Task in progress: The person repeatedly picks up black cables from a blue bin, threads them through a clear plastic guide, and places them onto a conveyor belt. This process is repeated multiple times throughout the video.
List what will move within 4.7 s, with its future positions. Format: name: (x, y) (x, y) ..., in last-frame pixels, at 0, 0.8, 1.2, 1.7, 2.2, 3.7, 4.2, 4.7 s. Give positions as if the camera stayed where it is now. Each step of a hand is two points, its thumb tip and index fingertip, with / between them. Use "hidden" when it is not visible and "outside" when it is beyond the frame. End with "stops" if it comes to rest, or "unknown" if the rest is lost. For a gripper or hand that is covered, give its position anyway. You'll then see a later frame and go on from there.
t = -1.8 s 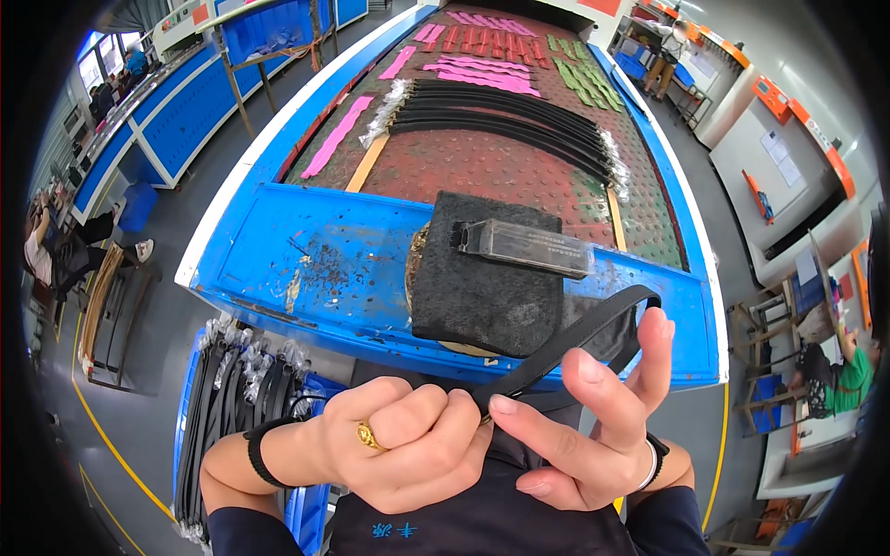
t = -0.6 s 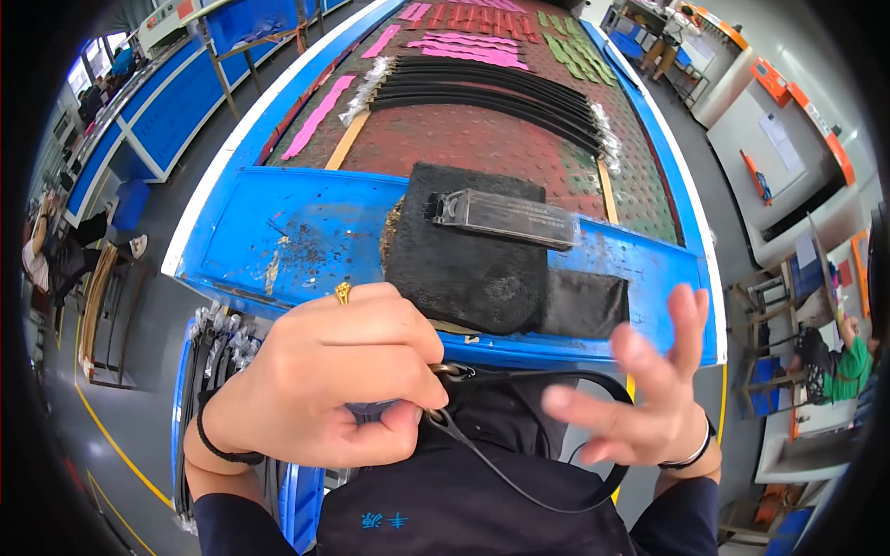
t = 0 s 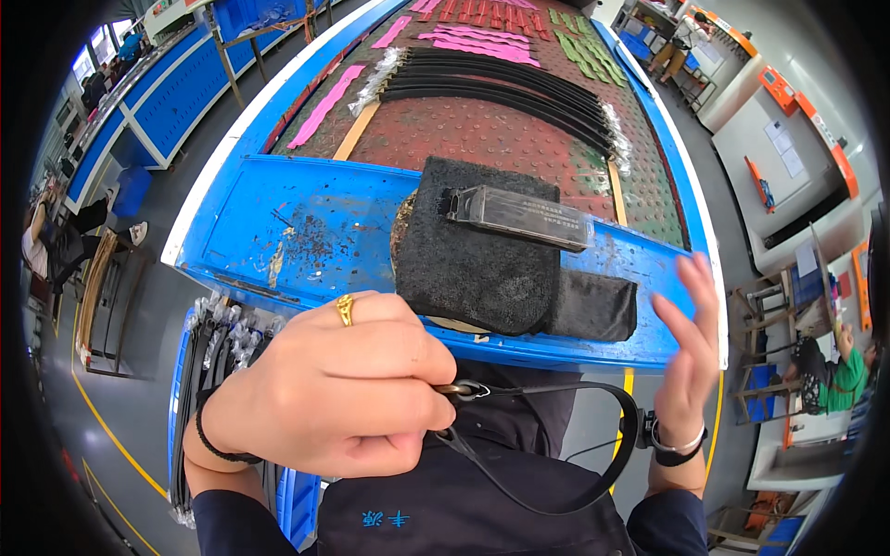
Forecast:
black strap with metal clasps: (627, 445) (611, 474) (608, 472) (634, 421) outside (285, 16) (266, 66) (483, 143)
clear plastic guide box: (520, 217) (520, 217) (520, 217) (520, 217) (520, 217) (520, 216) (668, 233) (654, 253)
left hand: (405, 410)/(446, 419) (436, 418)/(472, 428) (437, 421)/(471, 431) (442, 424)/(461, 429) (269, 229)/(295, 219) (195, 305)/(189, 293) (242, 274)/(235, 259) (391, 271)/(381, 263)
right hand: (657, 360)/(641, 311) (577, 470)/(542, 403) (576, 462)/(545, 395) (619, 333)/(612, 301) (587, 347)/(590, 317) (571, 260)/(578, 208) (709, 244)/(682, 211) unknown

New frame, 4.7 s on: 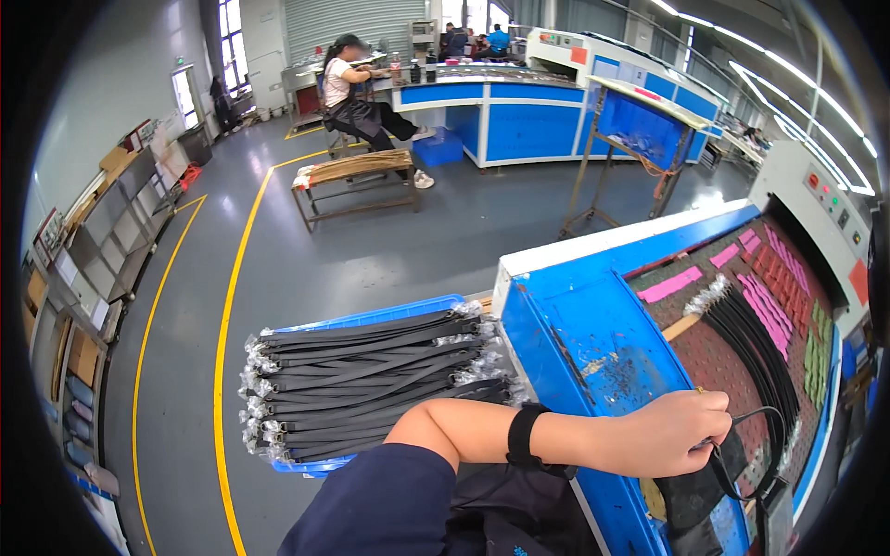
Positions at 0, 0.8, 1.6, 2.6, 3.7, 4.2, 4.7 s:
black strap with metal clasps: (776, 424) (781, 452) (791, 458) (795, 384) (816, 420) (820, 421) (814, 430)
clear plastic guide box: (765, 519) (744, 522) (747, 532) (790, 521) (730, 460) stops
left hand: (700, 444)/(706, 439) (691, 477)/(709, 475) (686, 482)/(707, 481) (660, 400)/(666, 393) (672, 493)/(696, 482) (666, 501)/(692, 496) (665, 493)/(688, 487)

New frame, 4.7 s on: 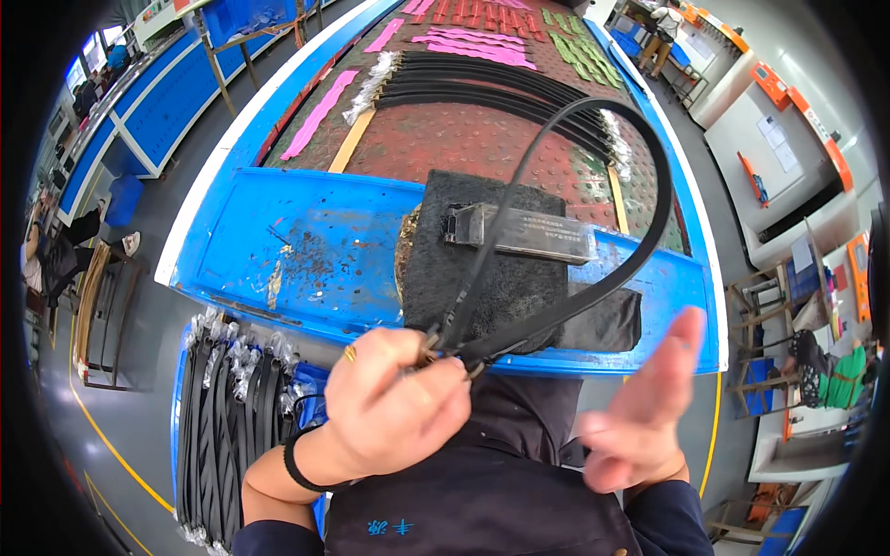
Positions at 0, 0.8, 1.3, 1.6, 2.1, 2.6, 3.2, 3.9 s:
black strap with metal clasps: (637, 118) (648, 241) (648, 251) (617, 203) (643, 234) (642, 229) (695, 187) (705, 116)
left hand: (448, 376)/(458, 366) (455, 368)/(452, 354) (457, 384)/(460, 375) (437, 366)/(444, 352) (477, 387)/(486, 376) (476, 395)/(491, 380) (458, 412)/(480, 410) (430, 304)/(433, 295)
right hand: (585, 483)/(564, 412) (611, 440)/(604, 383) (602, 480)/(588, 427) (601, 363)/(597, 342) (603, 437)/(577, 368) (599, 439)/(563, 363) (604, 359)/(600, 335) (595, 357)/(595, 341)

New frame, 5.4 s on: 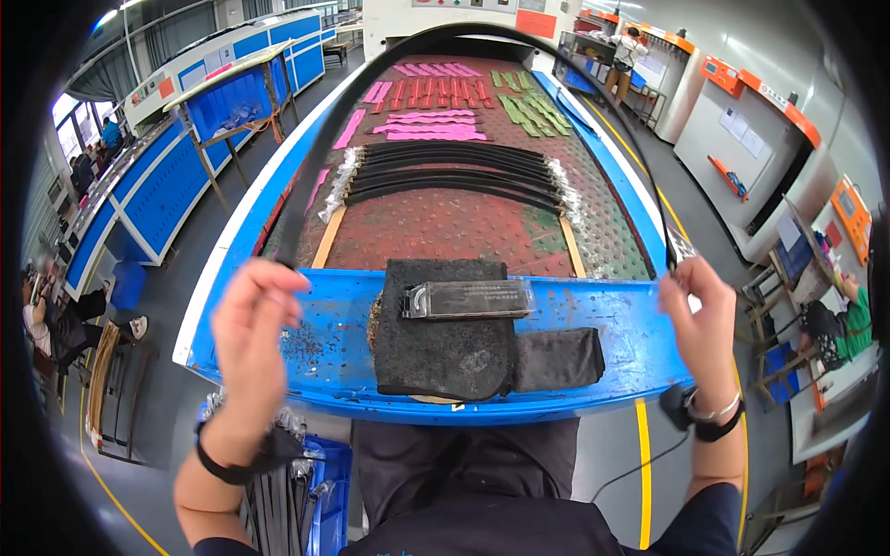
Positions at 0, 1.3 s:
black strap with metal clasps: (466, 29) (444, 187)
left hand: (282, 285)/(300, 288) (327, 214)/(329, 212)
right hand: (665, 286)/(676, 285) (571, 216)/(575, 219)

